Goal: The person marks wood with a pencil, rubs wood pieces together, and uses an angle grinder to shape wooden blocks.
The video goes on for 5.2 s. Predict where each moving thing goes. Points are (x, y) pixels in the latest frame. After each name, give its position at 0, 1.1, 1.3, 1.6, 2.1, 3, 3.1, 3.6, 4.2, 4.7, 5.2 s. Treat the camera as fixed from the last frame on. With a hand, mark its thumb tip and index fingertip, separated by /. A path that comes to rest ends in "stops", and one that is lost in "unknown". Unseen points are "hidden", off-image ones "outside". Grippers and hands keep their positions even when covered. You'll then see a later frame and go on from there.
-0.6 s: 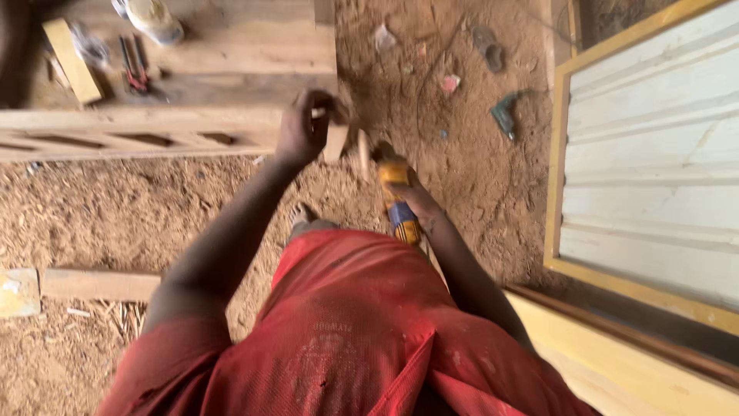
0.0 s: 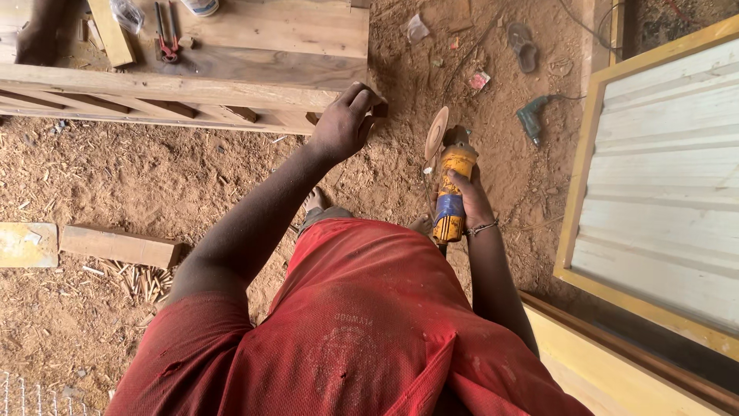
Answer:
yellow angle grinder: (455, 176) (517, 130) (521, 133) (517, 140) (469, 157) (422, 162) (421, 164) (418, 170) (403, 133) (408, 139) (430, 81)
small wooden block: (376, 109) hidden hidden hidden (366, 89) (382, 97) (382, 98) (372, 104) (292, 104) (262, 112) (243, 104)
left hand: (375, 119)/(377, 101) (462, 209)/(473, 180) (470, 219)/(484, 191) (461, 220)/(478, 196) (368, 93)/(372, 72) (381, 102)/(379, 90) (379, 101)/(379, 89) (364, 98)/(365, 90) (287, 107)/(278, 98) (255, 117)/(245, 106) (227, 107)/(223, 95)
right hand: (450, 174)/(456, 160) (520, 126)/(503, 118) (513, 132)/(536, 114) (513, 138)/(514, 123) (463, 155)/(480, 131) (415, 167)/(431, 133) (413, 167)/(428, 135) (412, 166)/(413, 148) (402, 158)/(415, 96) (408, 161)/(414, 100) (420, 103)/(440, 72)

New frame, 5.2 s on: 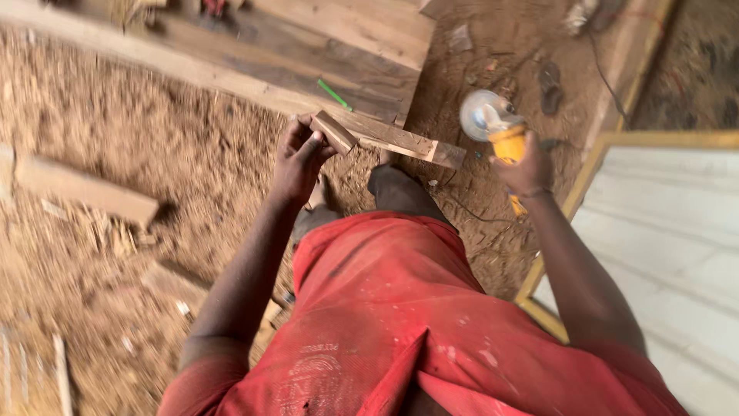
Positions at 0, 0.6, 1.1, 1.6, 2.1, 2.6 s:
yellow angle grinder: (506, 141) (382, 61) (370, 66) hidden hidden hidden
small wooden block: (335, 132) (371, 150) (316, 150) (81, 244) outside outside
left hand: (318, 131)/(316, 115) (357, 158)/(358, 150) (305, 162)/(310, 151) (67, 259)/(70, 233) outside outside
right hand: (490, 158)/(519, 136) (386, 81)/(388, 51) (374, 78)/(375, 41) (184, 25)/(173, 8) outside outside

